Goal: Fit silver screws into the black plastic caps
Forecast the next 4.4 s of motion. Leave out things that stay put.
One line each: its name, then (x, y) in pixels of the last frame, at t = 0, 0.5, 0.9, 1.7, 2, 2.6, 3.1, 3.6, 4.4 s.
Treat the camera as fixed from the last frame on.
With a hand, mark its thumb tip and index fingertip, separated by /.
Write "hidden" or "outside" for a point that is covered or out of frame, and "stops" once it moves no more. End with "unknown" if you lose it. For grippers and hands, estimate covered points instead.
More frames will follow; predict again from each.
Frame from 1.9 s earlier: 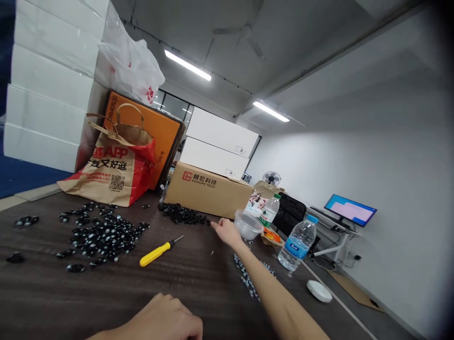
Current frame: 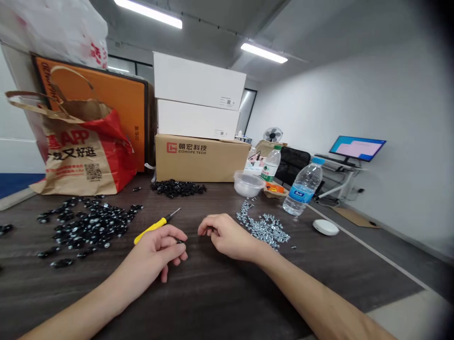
black plastic cap: (179, 243) (186, 241) (187, 247) (186, 241) (187, 241) (189, 244) (190, 243) (189, 245) (188, 237)
small silver screw: hidden (197, 234) (194, 237) (193, 235) (192, 242) (192, 243) (192, 242) (191, 245) (188, 236)
left hand: (190, 244)/(185, 241) (192, 243)/(192, 238) (193, 251)/(191, 244) (189, 242)/(189, 239) (191, 240)/(191, 235) (189, 242)/(193, 233) (192, 242)/(197, 238) (190, 244)/(195, 245) (188, 239)/(189, 235)
right hand: (213, 233)/(199, 237) (202, 230)/(193, 233) (196, 234)/(193, 236) (191, 236)/(191, 233) (195, 239)/(192, 240) (192, 249)/(194, 243) (192, 245)/(195, 239) (190, 249)/(192, 243) (190, 238)/(183, 236)

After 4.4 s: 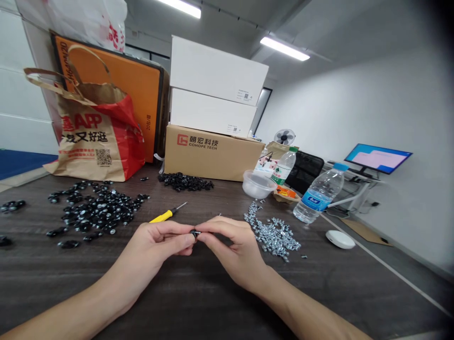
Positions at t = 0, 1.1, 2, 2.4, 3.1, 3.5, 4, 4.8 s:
black plastic cap: (194, 233) (193, 237) (195, 236) (197, 239) (196, 240) (197, 242) stops
left hand: (197, 237)/(197, 232) (197, 240)/(201, 236) (194, 242)/(198, 234) (195, 243)/(203, 236) (195, 244)/(203, 240) (196, 244)/(202, 243) (195, 243)/(196, 255) (195, 244)/(197, 255)
right hand: (199, 236)/(192, 233) (198, 238)/(193, 237) (201, 238)/(197, 241) (200, 240)/(205, 251) (199, 238)/(204, 256) (201, 236)/(205, 254) (203, 233)/(207, 261) (201, 235)/(204, 255)

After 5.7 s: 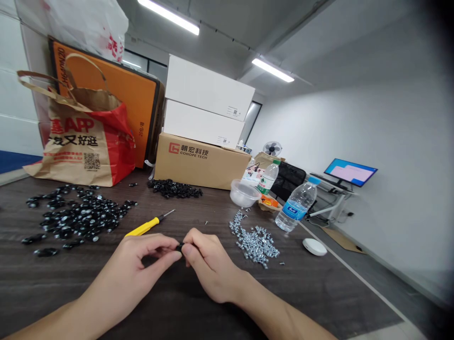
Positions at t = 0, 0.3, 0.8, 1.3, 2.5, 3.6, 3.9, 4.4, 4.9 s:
black plastic cap: (179, 247) (179, 251) (180, 250) (178, 250) (176, 244) (175, 238) (178, 242) (179, 244) (177, 247)
small silver screw: (206, 222) (206, 222) (206, 222) (206, 222) (206, 224) (184, 243) (182, 245) stops
left hand: (179, 251)/(183, 252) (180, 253)/(183, 256) (180, 253)/(183, 258) (178, 253)/(179, 255) (180, 247)/(180, 241) (178, 240)/(179, 234) (182, 243)/(182, 238) (184, 244)/(187, 242) (184, 249)/(185, 250)
right hand: (184, 244)/(188, 260) (183, 242)/(190, 266) (183, 241)/(188, 265) (180, 246)/(188, 271) (207, 224)/(206, 227) (188, 244)/(183, 246) (181, 246)/(182, 245) (180, 247)/(183, 248) (178, 249)/(181, 249)

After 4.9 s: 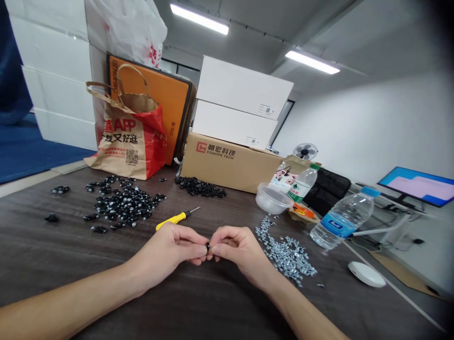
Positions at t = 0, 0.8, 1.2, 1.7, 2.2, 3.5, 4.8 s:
black plastic cap: (207, 246) (205, 237) (203, 232) (200, 225) (197, 226) (204, 240) (205, 239)
small silver screw: (210, 248) (208, 255) (208, 255) (208, 255) (199, 254) (210, 238) (214, 236)
left hand: (214, 249)/(214, 251) (209, 240)/(209, 235) (204, 236)/(202, 230) (204, 228)/(203, 223) (202, 230)/(202, 224) (207, 242)/(208, 236) (208, 242)/(208, 237)
right hand: (208, 249)/(210, 249) (204, 241)/(207, 236) (209, 250)/(209, 252) (170, 292)/(172, 272) (198, 252)/(201, 256) (213, 239)/(208, 239) (213, 236)/(211, 236)

